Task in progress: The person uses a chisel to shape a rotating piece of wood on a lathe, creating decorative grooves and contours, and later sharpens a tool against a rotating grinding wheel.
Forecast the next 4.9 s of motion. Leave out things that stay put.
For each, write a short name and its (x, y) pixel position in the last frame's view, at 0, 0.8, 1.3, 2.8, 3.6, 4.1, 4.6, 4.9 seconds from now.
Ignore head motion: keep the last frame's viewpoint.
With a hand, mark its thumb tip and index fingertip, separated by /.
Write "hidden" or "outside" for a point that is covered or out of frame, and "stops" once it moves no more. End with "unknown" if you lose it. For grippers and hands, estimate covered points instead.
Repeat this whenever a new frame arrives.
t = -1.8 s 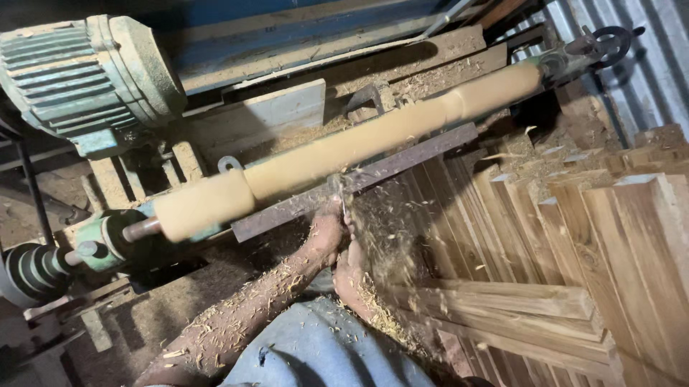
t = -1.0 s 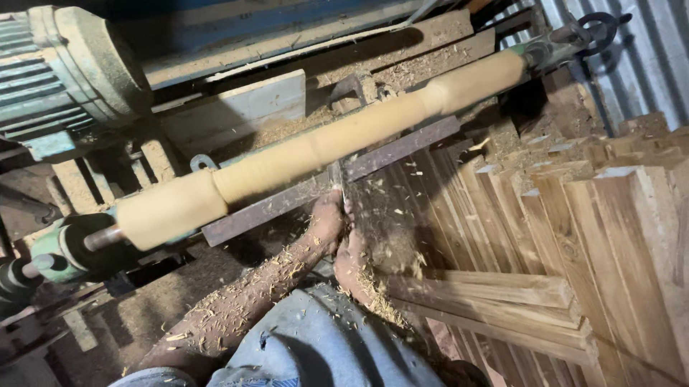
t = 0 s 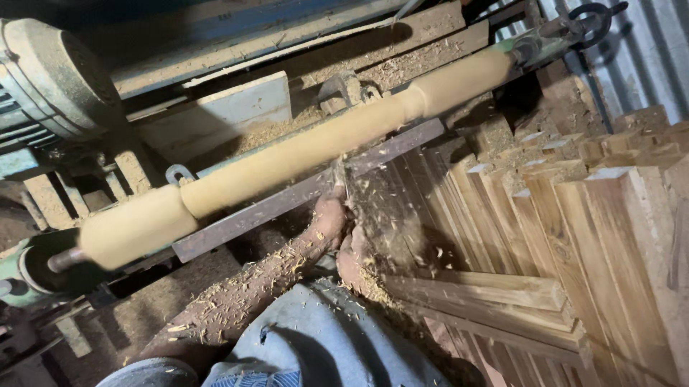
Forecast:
metal woodturning chisel: (344, 185) (356, 177) (364, 174) (382, 164) (386, 161) (379, 165) (365, 169) (361, 176)
left hand: (338, 191)/(347, 196) (355, 186)/(362, 196) (362, 172)/(370, 187) (381, 168)/(387, 180) (389, 157)/(398, 173) (377, 167)/(387, 182) (363, 176)/(370, 187) (358, 179)/(369, 187)
right hand: (344, 238)/(346, 230) (359, 233)/(366, 219) (364, 228)/(369, 215) (384, 224)/(385, 217) (391, 219)/(389, 217) (387, 218)/(390, 204) (374, 223)/(376, 211) (369, 228)/(376, 213)

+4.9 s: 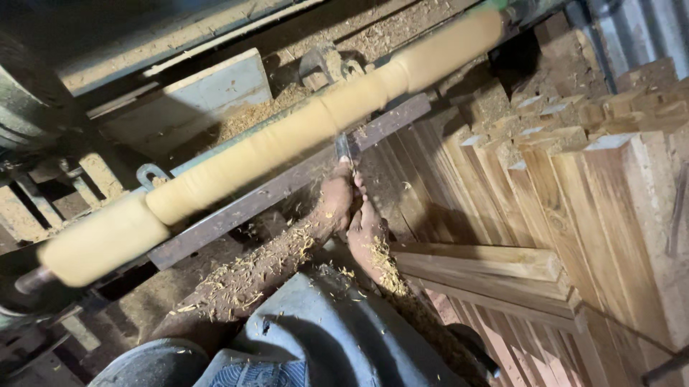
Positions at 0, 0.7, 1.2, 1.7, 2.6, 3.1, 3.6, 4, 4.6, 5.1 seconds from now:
metal woodturning chisel: (347, 157) (325, 168) (308, 180) (292, 192) (261, 208) (245, 218) (224, 227) (220, 228) (237, 218) (255, 208)
left hand: (344, 161)/(356, 169) (318, 169)/(331, 180) (300, 181)/(315, 191) (285, 194)/(300, 202) (251, 211)/(269, 218) (235, 224)/(255, 225) (213, 231)/(234, 236) (212, 232)/(232, 234) (230, 228)/(242, 230) (255, 215)/(263, 229)
right hand: (358, 211)/(365, 195) (337, 223)/(343, 205) (321, 232)/(326, 216) (306, 245)/(311, 227) (278, 262)/(284, 245) (263, 272)/(267, 257) (245, 282)/(251, 264) (239, 287)/(240, 267) (259, 276)/(262, 258) (274, 271)/(276, 254)

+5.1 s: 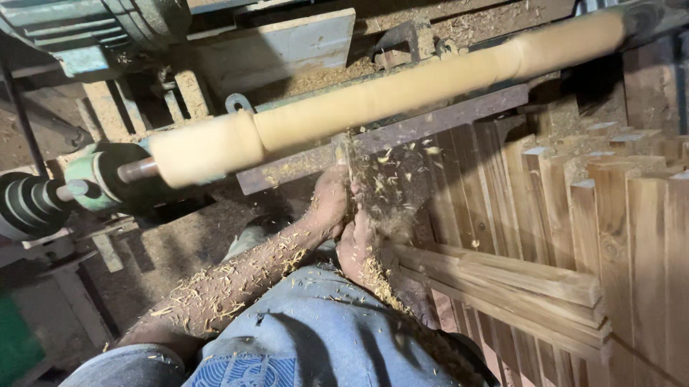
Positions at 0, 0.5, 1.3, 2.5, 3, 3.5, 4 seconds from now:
metal woodturning chisel: (349, 161) (354, 159) (377, 154) (398, 148) (406, 146) (411, 145) (427, 138)
left hand: (348, 168)/(354, 183) (351, 167)/(361, 183) (375, 158)/(387, 173) (399, 150)/(408, 168) (406, 150)/(415, 165) (407, 161)/(413, 170) (426, 152)/(435, 165)
right hand: (350, 227)/(355, 212) (364, 223)/(369, 207) (378, 218)/(383, 200) (399, 214)/(411, 194) (408, 215)/(416, 197) (415, 216)/(424, 200) (425, 213)/(433, 199)

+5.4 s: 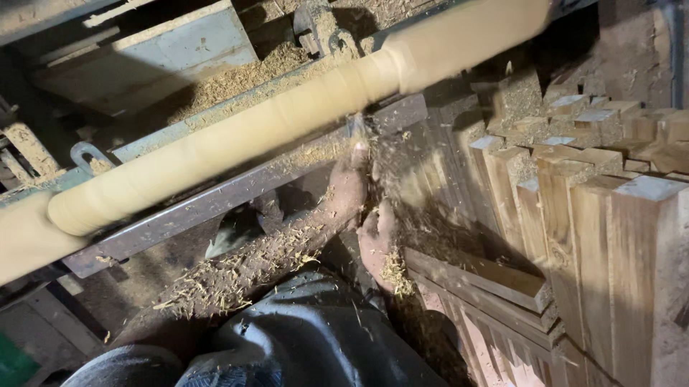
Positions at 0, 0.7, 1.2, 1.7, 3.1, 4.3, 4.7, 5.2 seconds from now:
metal woodturning chisel: (363, 138) (367, 132) (338, 143) (331, 146) (302, 159) (202, 211) (178, 224) (181, 220)
left hand: (358, 161)/(364, 154) (363, 139)/(373, 163) (335, 146)/(345, 167) (323, 148)/(336, 172) (293, 161)/(309, 185) (196, 217)/(219, 216) (171, 228)/(196, 226) (179, 228)/(195, 231)
right hand: (372, 218)/(382, 203) (369, 206)/(379, 186) (342, 214)/(355, 192) (333, 220)/(344, 201) (312, 230)/(318, 212) (217, 285)/(223, 269) (195, 287)/(206, 268) (197, 288)/(204, 276)

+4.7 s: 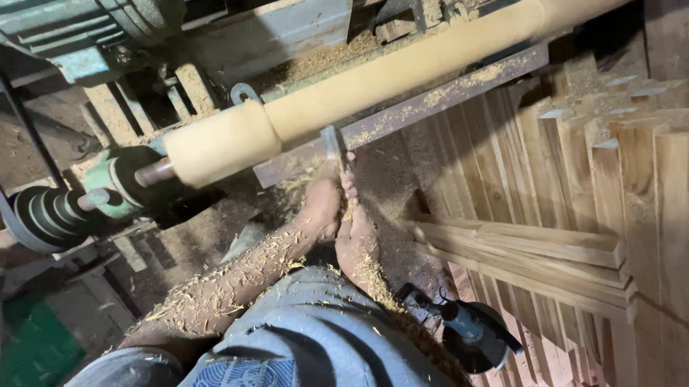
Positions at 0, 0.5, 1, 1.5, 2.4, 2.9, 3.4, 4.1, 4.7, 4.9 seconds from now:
metal woodturning chisel: (338, 157) (340, 154) (350, 148) (358, 141) (325, 156) (345, 154) (334, 157) (372, 140) (386, 139) (388, 137)
left hand: (336, 158)/(354, 159) (338, 161)/(352, 163) (345, 151)/(359, 164) (353, 141)/(373, 157) (333, 149)/(343, 162) (341, 152)/(359, 159) (330, 153)/(351, 162) (371, 138)/(386, 147) (383, 133)/(399, 144) (389, 131)/(404, 143)
right hand: (347, 215)/(350, 203) (348, 218)/(348, 210) (362, 215)/(360, 212) (377, 202)/(376, 187) (362, 214)/(363, 194) (345, 221)/(352, 213) (338, 220)/(339, 217) (372, 205)/(374, 201) (391, 198)/(390, 196) (390, 199)/(389, 207)

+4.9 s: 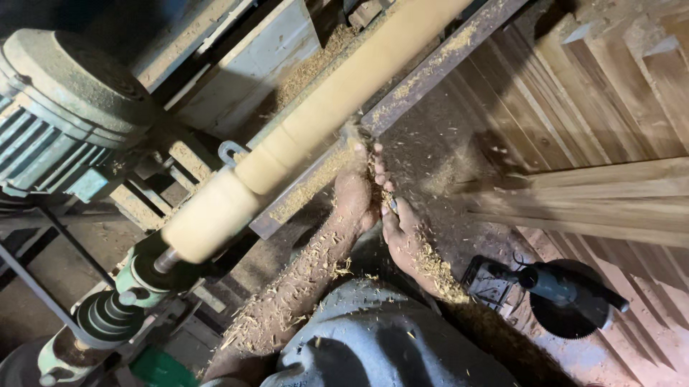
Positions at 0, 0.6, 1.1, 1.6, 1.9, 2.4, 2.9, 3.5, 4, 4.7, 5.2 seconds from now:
metal woodturning chisel: (362, 147) (369, 143) (369, 138) (368, 131) (364, 131) (371, 125) (387, 113) (405, 104) (353, 143) (279, 189) (522, 140)
left hand: (357, 145)/(379, 151) (358, 131)/(382, 140) (359, 127)/(385, 136) (360, 126)/(380, 141) (359, 127)/(381, 133) (368, 129)/(387, 136) (381, 111)/(406, 124) (412, 96)/(427, 113) (360, 130)/(376, 145) (284, 177)/(298, 190) (171, 289)/(180, 247)
right hand: (385, 210)/(388, 218) (392, 201)/(394, 201) (394, 198)/(398, 197) (396, 193)/(394, 188) (394, 188)/(390, 189) (404, 188)/(399, 184) (428, 178)/(427, 180) (455, 156)/(456, 136) (409, 185)/(408, 168) (333, 232)/(332, 213) (482, 167)/(478, 170)

